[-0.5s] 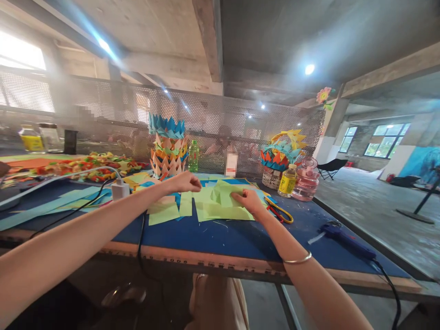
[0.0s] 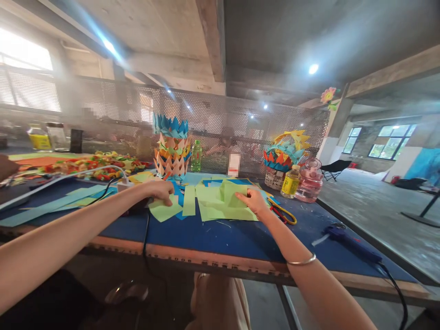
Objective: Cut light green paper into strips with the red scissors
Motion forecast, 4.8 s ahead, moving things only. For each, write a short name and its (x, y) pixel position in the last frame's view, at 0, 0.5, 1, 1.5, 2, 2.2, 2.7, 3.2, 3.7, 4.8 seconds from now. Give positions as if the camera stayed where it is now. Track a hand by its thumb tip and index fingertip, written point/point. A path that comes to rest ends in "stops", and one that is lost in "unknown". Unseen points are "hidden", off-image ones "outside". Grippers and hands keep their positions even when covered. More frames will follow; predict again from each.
left hand: (168, 205)/(165, 197) (228, 189)/(225, 184) (235, 191)/(232, 194) (236, 194)/(233, 191) (235, 193)/(234, 194) (227, 179)/(227, 186) (232, 190)/(230, 188) (231, 190)/(229, 188) (230, 189)/(228, 188) (229, 183)/(227, 187)

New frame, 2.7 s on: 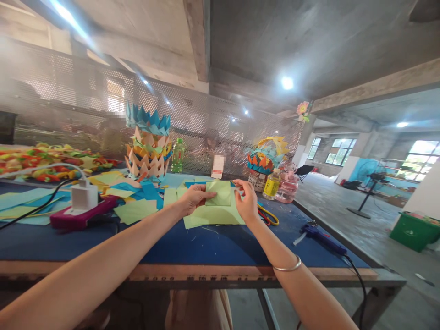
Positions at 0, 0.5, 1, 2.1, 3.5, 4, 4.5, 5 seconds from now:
small light green paper square: (219, 193) (217, 192) (218, 192) (219, 192) (218, 193) (231, 186) stops
left hand: (220, 194)/(217, 191) (219, 194)/(216, 192) (218, 192)/(216, 191) (217, 187)/(214, 190) (214, 189)/(202, 193) (195, 192)/(193, 186) (215, 218)/(213, 205) (207, 196)/(209, 197)
right hand: (237, 191)/(232, 183) (224, 194)/(232, 203) stops

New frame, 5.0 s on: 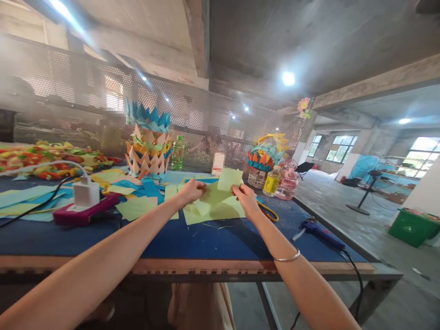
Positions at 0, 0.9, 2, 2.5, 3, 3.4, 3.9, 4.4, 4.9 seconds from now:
small light green paper square: (230, 181) (216, 189) (216, 194) (216, 190) stops
long light green paper strip: (212, 195) (217, 198) (235, 186) stops
left hand: (208, 193)/(210, 194) (211, 187)/(211, 182) (223, 197)/(223, 201) (220, 190)/(221, 197) (221, 196)/(217, 194) (218, 198)/(215, 195) (214, 193)/(213, 192) stops
right hand: (232, 188)/(234, 195) (226, 189)/(225, 205) unknown

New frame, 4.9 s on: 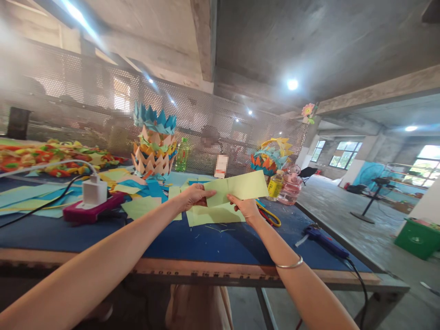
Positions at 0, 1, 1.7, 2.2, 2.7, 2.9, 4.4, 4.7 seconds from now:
left hand: (219, 192)/(216, 195) (219, 195)/(215, 196) (220, 197)/(215, 195) (219, 186)/(215, 191) (220, 186)/(215, 190) (220, 187)/(215, 190) (223, 192)/(222, 198) (222, 192)/(220, 207)

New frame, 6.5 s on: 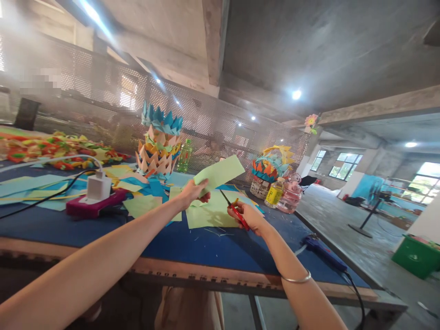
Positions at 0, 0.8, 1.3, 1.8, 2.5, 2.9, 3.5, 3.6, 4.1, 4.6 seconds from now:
small light green paper square: (205, 180) (210, 186) (211, 187) (211, 187) (211, 186) (211, 186) (211, 186) (211, 186) (213, 188) (215, 189)
long light green paper strip: (219, 173) (226, 179) (226, 180) (227, 180) (227, 179) (227, 179) (227, 179) (225, 180) (223, 185) (226, 187)
left hand: (213, 180)/(209, 189) (218, 185)/(215, 198) (219, 186)/(217, 197) (219, 185)/(217, 196) (219, 186)/(216, 197) (219, 185)/(216, 199) (220, 185)/(216, 199) (220, 185)/(216, 198) (221, 187)/(218, 199) (223, 189)/(219, 199)
right hand: (228, 211)/(228, 208) (232, 202)/(230, 209) (232, 202)/(230, 208) (233, 202)/(230, 209) (232, 203)/(229, 209) (230, 203)/(230, 211) (228, 204)/(231, 209) (229, 204)/(231, 209) stops

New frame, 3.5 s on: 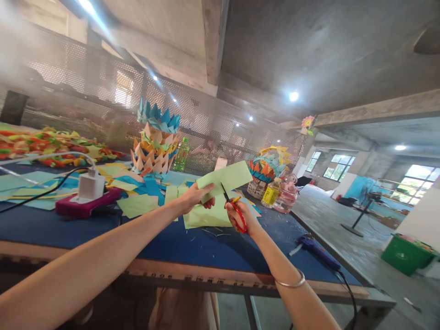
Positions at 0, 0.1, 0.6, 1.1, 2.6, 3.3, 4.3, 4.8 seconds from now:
small light green paper square: (208, 186) (208, 186) (211, 188) (212, 189) (214, 193) (217, 195) stops
long light green paper strip: (224, 179) (222, 180) (221, 185) (223, 187) (225, 191) (230, 191) stops
left hand: (217, 185)/(213, 199) (217, 184)/(213, 198) (219, 187)/(215, 199) (221, 189)/(216, 199) (223, 190)/(219, 200) (225, 194)/(226, 202) stops
right hand: (225, 204)/(228, 209) (226, 204)/(228, 209) (228, 203)/(229, 210) (229, 203)/(228, 211) (231, 201)/(227, 215) (230, 201)/(232, 217) (230, 201)/(236, 222) (229, 201)/(234, 218)

